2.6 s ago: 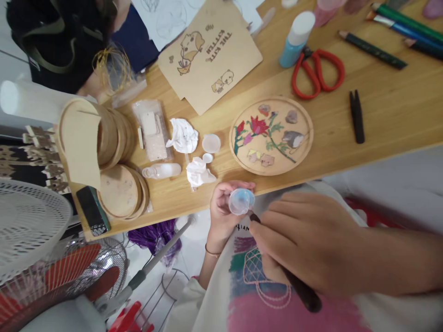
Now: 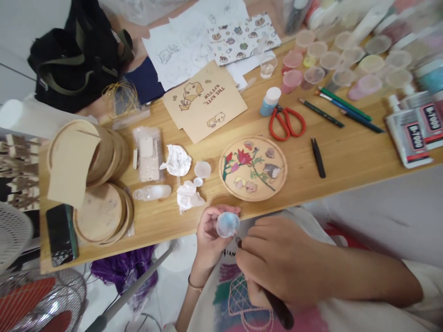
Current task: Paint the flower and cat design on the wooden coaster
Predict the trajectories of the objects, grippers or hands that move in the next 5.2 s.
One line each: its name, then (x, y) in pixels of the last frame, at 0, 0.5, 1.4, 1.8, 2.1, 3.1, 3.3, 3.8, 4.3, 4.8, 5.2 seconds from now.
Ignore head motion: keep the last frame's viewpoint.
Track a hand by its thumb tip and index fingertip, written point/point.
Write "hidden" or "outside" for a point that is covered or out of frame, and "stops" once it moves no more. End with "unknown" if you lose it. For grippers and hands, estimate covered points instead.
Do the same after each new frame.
palette knife with dark wooden handle: (262, 284) (265, 270) (264, 276) (264, 269) (262, 268) (271, 264) (268, 251) (264, 252) (270, 255) (269, 250) (270, 244)
left hand: (237, 234)/(222, 217) (238, 233)/(224, 216) (235, 232)/(223, 216) (236, 231)/(222, 216) (237, 232)/(223, 216) (238, 234)/(222, 215) (238, 235)/(221, 214) (241, 243)/(223, 215) (238, 246)/(221, 217) (237, 242)/(221, 214) (237, 242)/(220, 215)
right hand: (244, 261)/(253, 271) (253, 248)/(255, 258) (250, 251)/(253, 264) (253, 247)/(251, 257) (250, 248)/(248, 258) (253, 245)/(255, 258) (255, 239)/(245, 247) (259, 252)/(255, 258) (256, 260)/(247, 252) (259, 249)/(251, 253) (262, 245)/(253, 250)

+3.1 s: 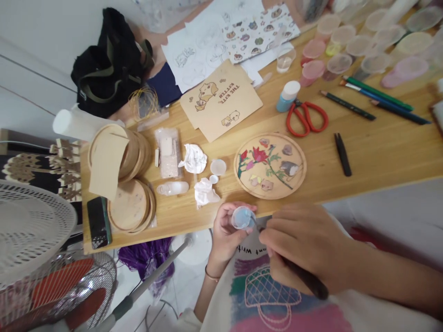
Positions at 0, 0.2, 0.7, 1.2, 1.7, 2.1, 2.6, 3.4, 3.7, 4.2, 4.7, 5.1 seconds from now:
small clear lidded cup of blue paint: (242, 218) (242, 217) (241, 222) (244, 222) (242, 220) (242, 220) (243, 221) (223, 247) (195, 310) hidden hidden (320, 306)
palette knife with dark wooden handle: (289, 261) (286, 248) (282, 249) (289, 251) (288, 246) (289, 240) (292, 236) (326, 301) hidden hidden hidden hidden
left hand: (253, 230)/(237, 212) (254, 232)/(236, 210) (257, 239)/(238, 212) (254, 242)/(236, 213) (253, 238)/(236, 210) (253, 238)/(236, 211) (255, 239)/(239, 211) (238, 268)/(214, 230) outside/(182, 264) unknown
right hand: (270, 241)/(272, 254) (272, 236)/(262, 243) (276, 248)/(272, 254) (274, 255)/(264, 247) (276, 245)/(268, 248) (280, 241)/(270, 246) (279, 236)/(273, 237) (302, 284)/(289, 296) unknown

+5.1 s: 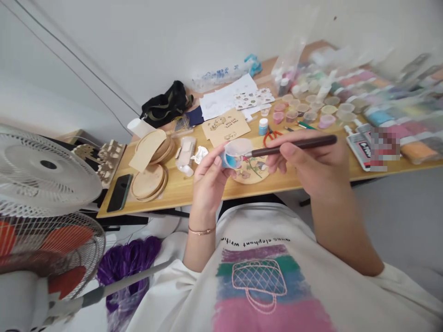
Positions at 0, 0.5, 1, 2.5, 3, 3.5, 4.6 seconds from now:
small clear lidded cup of blue paint: (233, 157) (233, 163) (236, 166) (235, 151) (233, 156) (236, 157) (238, 163)
palette knife with dark wooden handle: (284, 148) (292, 156) (291, 164) (309, 143) (304, 141) (297, 150) (303, 158)
left hand: (225, 157)/(226, 146) (225, 162)/(227, 152) (229, 164)/(229, 154) (224, 143)/(229, 142) (227, 153)/(227, 152) (228, 152)/(229, 148) (229, 160)/(231, 152)
right hand: (279, 146)/(270, 146) (286, 151)/(279, 152) (282, 165)/(276, 165) (283, 151)/(275, 144) (282, 151)/(275, 142) (276, 155)/(272, 156) (278, 161)/(272, 156)

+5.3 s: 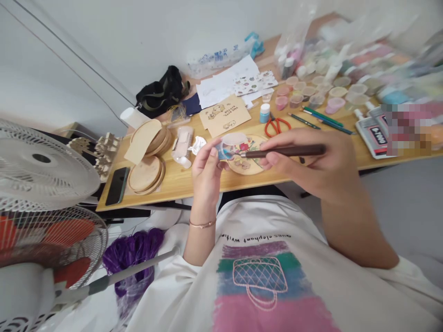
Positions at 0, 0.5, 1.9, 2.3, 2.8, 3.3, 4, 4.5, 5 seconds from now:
small clear lidded cup of blue paint: (227, 151) (229, 151) (210, 171) (216, 162) (222, 163) (223, 162) stops
palette knife with dark wooden handle: (277, 152) (279, 137) (263, 127) (260, 143) (254, 161) (261, 159) (274, 157) (268, 148) (272, 143)
left hand: (218, 147)/(220, 140) (222, 148)/(222, 142) (202, 170)/(206, 167) (211, 161)/(213, 161) (217, 161)/(220, 160) (219, 161)/(219, 158) stops
right hand: (263, 156)/(261, 153) (274, 128)/(272, 137) (258, 123)/(264, 124) (253, 144)/(254, 141) (253, 167)/(247, 163) (259, 163)/(256, 159) (274, 162)/(268, 158) (268, 148)/(267, 143) (270, 139)/(270, 139)

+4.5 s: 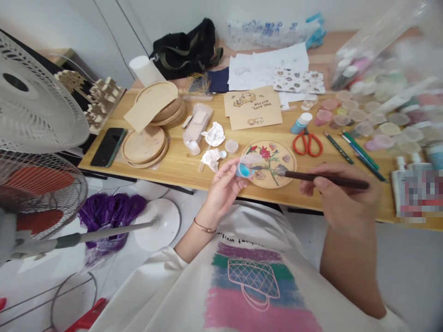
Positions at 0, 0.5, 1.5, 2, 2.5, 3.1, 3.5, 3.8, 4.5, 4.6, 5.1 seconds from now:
small clear lidded cup of blue paint: (245, 168) (247, 169) (320, 201) (350, 198) (353, 182) (343, 174) (344, 174) (350, 177) (355, 184) (359, 187) (363, 189)
palette knife with dark wooden handle: (311, 177) (317, 172) (329, 185) (346, 193) (350, 186) (343, 183) (342, 184) (349, 186) (342, 189) (346, 189) (346, 186)
left hand: (241, 164)/(241, 161) (242, 164)/(242, 160) (306, 189)/(313, 192) (365, 202)/(348, 204) (368, 186)/(350, 196) (352, 178)/(338, 192) (372, 180)/(343, 193) (375, 187)/(349, 199) (364, 185)/(347, 200) (354, 183)/(344, 199) (348, 186)/(346, 196)
right hand: (309, 176)/(312, 172) (316, 167)/(316, 167) (319, 196)/(322, 182) (335, 209)/(347, 195) (343, 202)/(353, 190) (332, 199)/(347, 184) (328, 206)/(348, 185) (331, 209)/(353, 186) (324, 212)/(344, 190) (326, 210)/(343, 189) (330, 208)/(346, 189)

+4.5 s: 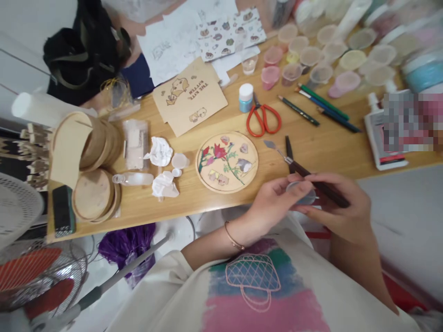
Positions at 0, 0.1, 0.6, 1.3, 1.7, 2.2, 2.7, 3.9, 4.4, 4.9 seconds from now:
small clear lidded cup of blue paint: (301, 193) (307, 195) (312, 198) (325, 197) (337, 190) (359, 154) (368, 100) (337, 108) (337, 108) hidden
palette knife with dark wooden handle: (306, 174) (312, 174) (315, 177) (329, 173) (339, 160) (413, 139) hidden (254, 150) (162, 146) (168, 139)
left hand: (320, 178)/(313, 189) (311, 174)/(311, 187) (307, 176)/(310, 185) (319, 175)/(317, 181) (331, 171)/(323, 176) (300, 154)/(305, 155) (290, 168)/(299, 162) (258, 206)/(265, 205) (175, 220)/(195, 215) (173, 206)/(190, 202)
right hand: (294, 206)/(306, 178) (295, 204)/(305, 177) (298, 202)/(308, 176) (311, 192)/(314, 178) (317, 183)/(319, 172) (332, 157)/(346, 138) (346, 103)/(357, 90) (273, 146)/(267, 135) (191, 139)/(188, 141) (238, 100)/(228, 93)

